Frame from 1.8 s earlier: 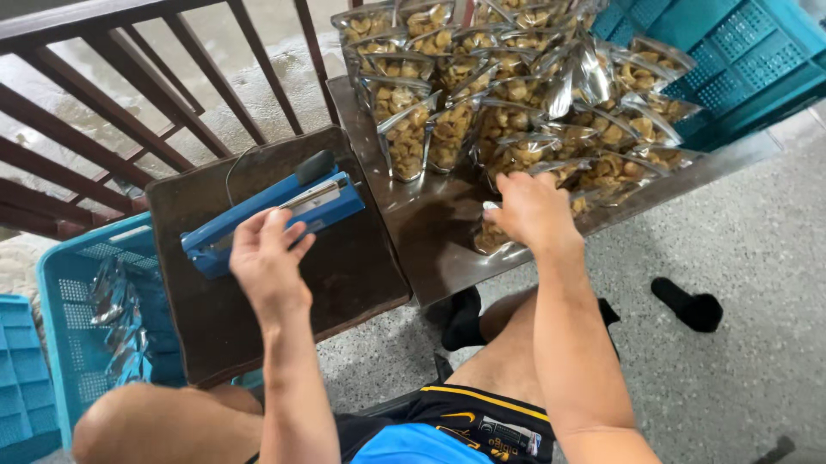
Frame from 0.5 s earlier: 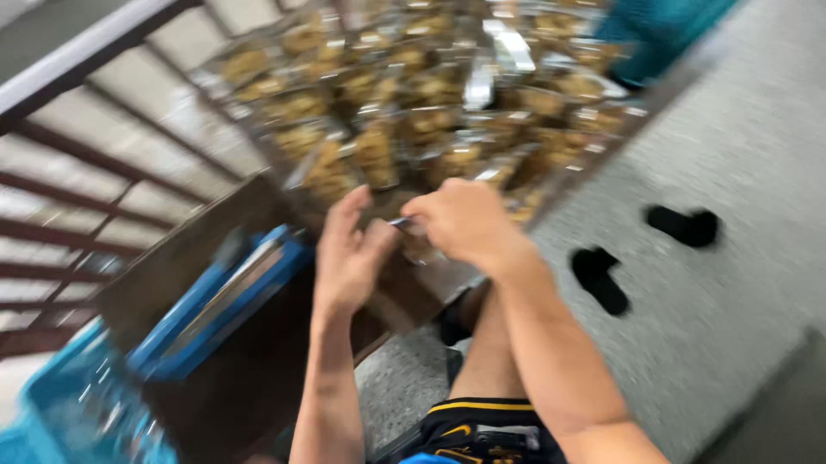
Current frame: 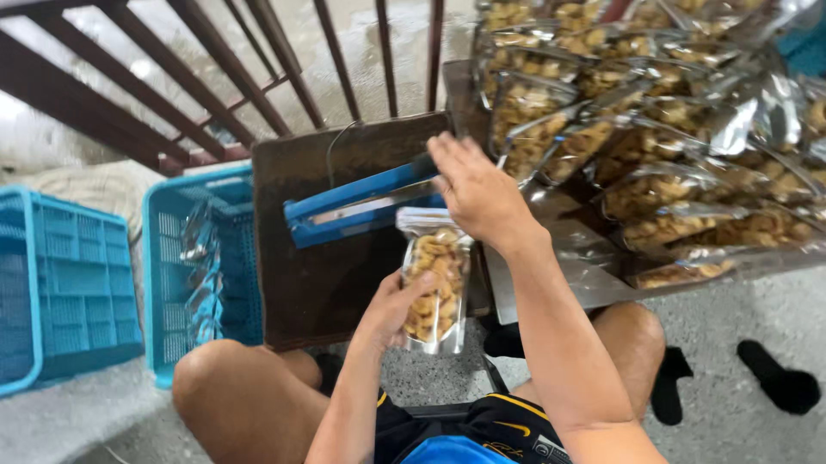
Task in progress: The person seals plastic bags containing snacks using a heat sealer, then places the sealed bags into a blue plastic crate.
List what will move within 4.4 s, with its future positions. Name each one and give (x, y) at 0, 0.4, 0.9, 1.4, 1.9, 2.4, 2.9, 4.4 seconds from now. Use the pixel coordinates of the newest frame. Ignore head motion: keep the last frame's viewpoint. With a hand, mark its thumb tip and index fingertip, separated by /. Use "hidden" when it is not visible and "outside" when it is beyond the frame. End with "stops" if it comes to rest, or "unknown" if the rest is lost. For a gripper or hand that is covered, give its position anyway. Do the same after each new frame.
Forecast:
clear and silver snack pouch: (434, 281) (364, 255) (353, 253) stops
left hand: (431, 276)/(435, 267) (349, 249)/(368, 244) (339, 237)/(361, 239) (333, 240)/(355, 240) (333, 246)/(353, 242) stops
right hand: (438, 183)/(432, 149) (455, 179)/(437, 134) (456, 181)/(434, 138) (454, 186)/(436, 147) (453, 189)/(437, 153) (457, 189)/(433, 153) (457, 190)/(432, 154) (461, 197)/(434, 157)

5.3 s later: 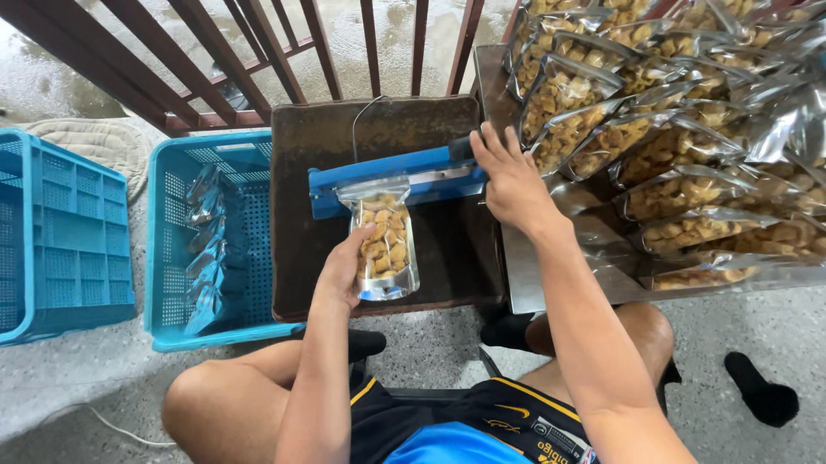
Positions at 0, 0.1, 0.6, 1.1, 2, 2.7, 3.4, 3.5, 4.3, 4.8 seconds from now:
clear and silver snack pouch: (383, 240) (385, 243) (413, 258) (415, 244) (386, 229) stops
left hand: (370, 225)/(386, 227) (374, 231)/(391, 232) (396, 253)/(404, 241) (426, 262)/(379, 228) (404, 248)/(350, 220) stops
right hand: (500, 182)/(473, 134) (505, 180)/(480, 126) (414, 244)/(420, 214) (425, 222)/(424, 219) (494, 180)/(487, 134) (493, 182)/(480, 139) (493, 179)/(477, 138) (494, 179)/(478, 138) (494, 181)/(478, 139) (506, 173)/(483, 126)

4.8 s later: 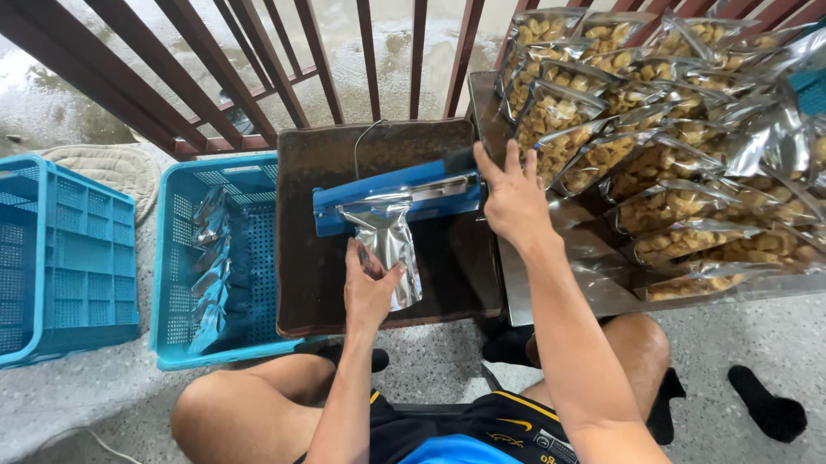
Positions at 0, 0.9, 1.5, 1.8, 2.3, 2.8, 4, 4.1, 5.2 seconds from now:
clear and silver snack pouch: (386, 249) (421, 284) (434, 270) (436, 272) (445, 278) (331, 231) (260, 223) (258, 224) (224, 206)
left hand: (403, 268)/(349, 239) (392, 280)/(469, 266) (394, 290)/(440, 257) (402, 297)/(436, 250) (402, 311)/(421, 259) (272, 263)/(295, 241) (196, 246)/(217, 244) (198, 245)/(220, 244) (114, 261)/(127, 238)
right hand: (498, 191)/(476, 146) (465, 211)/(447, 182) (485, 210)/(469, 181) (483, 214)/(470, 190) (476, 223)/(479, 192) (342, 193)/(341, 199) (254, 215)/(266, 206) (256, 219)/(268, 208) (200, 208)/(222, 181)

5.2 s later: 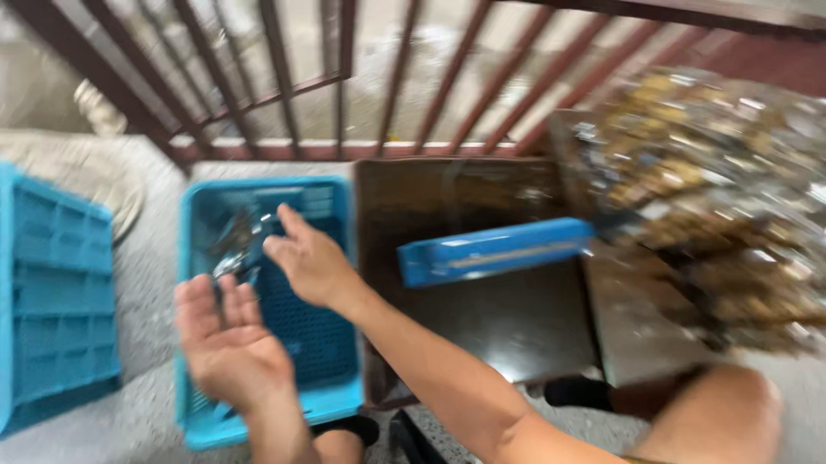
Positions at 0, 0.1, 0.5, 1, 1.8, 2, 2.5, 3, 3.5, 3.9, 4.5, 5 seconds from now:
clear and silver snack pouch: (664, 211) (664, 211) (664, 211) (664, 211) (637, 345) (594, 333) (494, 302) (483, 297) (473, 301) (469, 301) stops
blue heat sealer: (497, 250) (497, 250) (497, 250) (497, 250) (497, 250) (497, 250) (487, 234) (482, 232) stops
left hand: (182, 317)/(186, 283) (211, 332)/(216, 290) (425, 305)/(424, 256) (663, 192)/(633, 163) (640, 301)/(636, 278) (622, 365)/(589, 302) (503, 305)/(494, 289) (490, 294)/(485, 283) (477, 294)/(475, 282) stops
right hand: (271, 245)/(286, 208) (320, 254)/(329, 209) (581, 228)/(582, 180) (759, 218)/(759, 189) (695, 308)/(668, 291) (636, 285)/(615, 279) (608, 225)/(606, 184) (600, 233)/(597, 191) (586, 243)/(580, 199) (578, 245)/(577, 200) (580, 248)/(572, 202) (583, 246)/(568, 202)

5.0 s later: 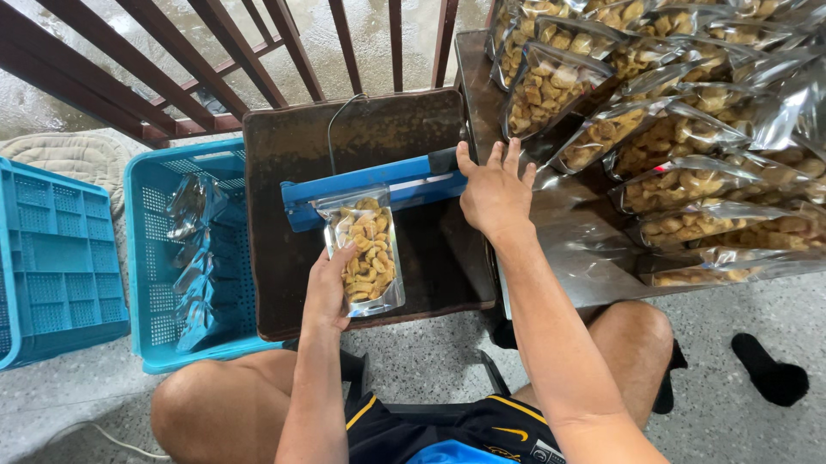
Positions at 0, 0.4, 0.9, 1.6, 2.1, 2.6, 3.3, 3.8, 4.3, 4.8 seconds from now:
clear and silver snack pouch: (363, 251) (362, 251) (364, 252) (366, 253) (380, 261) (378, 259) (389, 272) (387, 272) (383, 271) (396, 255)
left hand: (351, 244)/(361, 234) (350, 244)/(361, 235) (351, 244)/(362, 234) (352, 244)/(364, 234) (376, 265)/(377, 250) (387, 274)/(367, 243) (381, 288)/(386, 249) (382, 287)/(386, 250) (385, 284)/(381, 251) (394, 287)/(372, 254)
right hand: (479, 188)/(463, 145) (478, 189)/(463, 144) (480, 188)/(464, 143) (480, 192)/(464, 146) (493, 182)/(483, 125) (369, 244)/(382, 224) (403, 207)/(386, 183) (401, 205)/(391, 187) (398, 204)/(398, 193) (401, 249)/(395, 239)

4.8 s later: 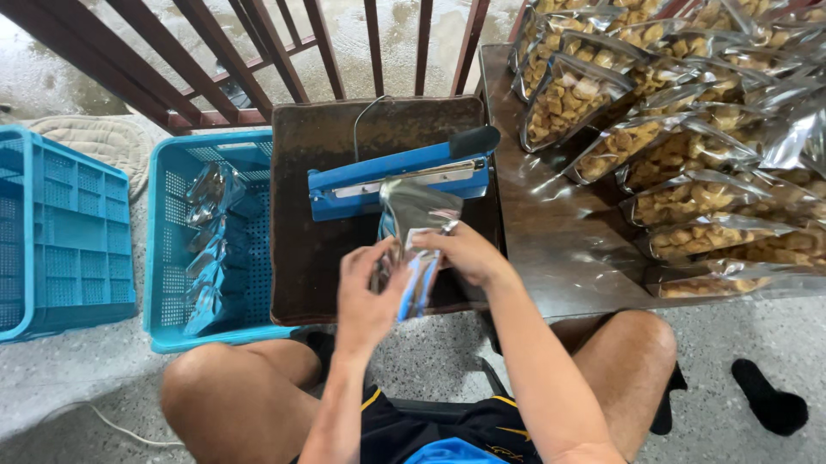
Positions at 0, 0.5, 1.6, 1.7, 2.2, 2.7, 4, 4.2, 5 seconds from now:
clear and silver snack pouch: (413, 245) (428, 280) (377, 239) (377, 239) (374, 242) (375, 241) (377, 241) (378, 241) (434, 273)
left hand: (411, 274)/(392, 241) (387, 243)/(383, 216) (381, 248)/(372, 237) (381, 247)/(371, 238) (380, 249)/(370, 240) (380, 249)/(370, 243) (381, 250)/(371, 238) (383, 248)/(374, 238) (421, 315)/(416, 267)
right hand: (417, 240)/(411, 231) (438, 267)/(426, 258) (498, 185)/(498, 137) (495, 188)/(496, 142) (489, 189)/(491, 146) (490, 185)/(493, 145) (493, 186)/(493, 148) (494, 185)/(494, 147) (483, 216)/(462, 168)

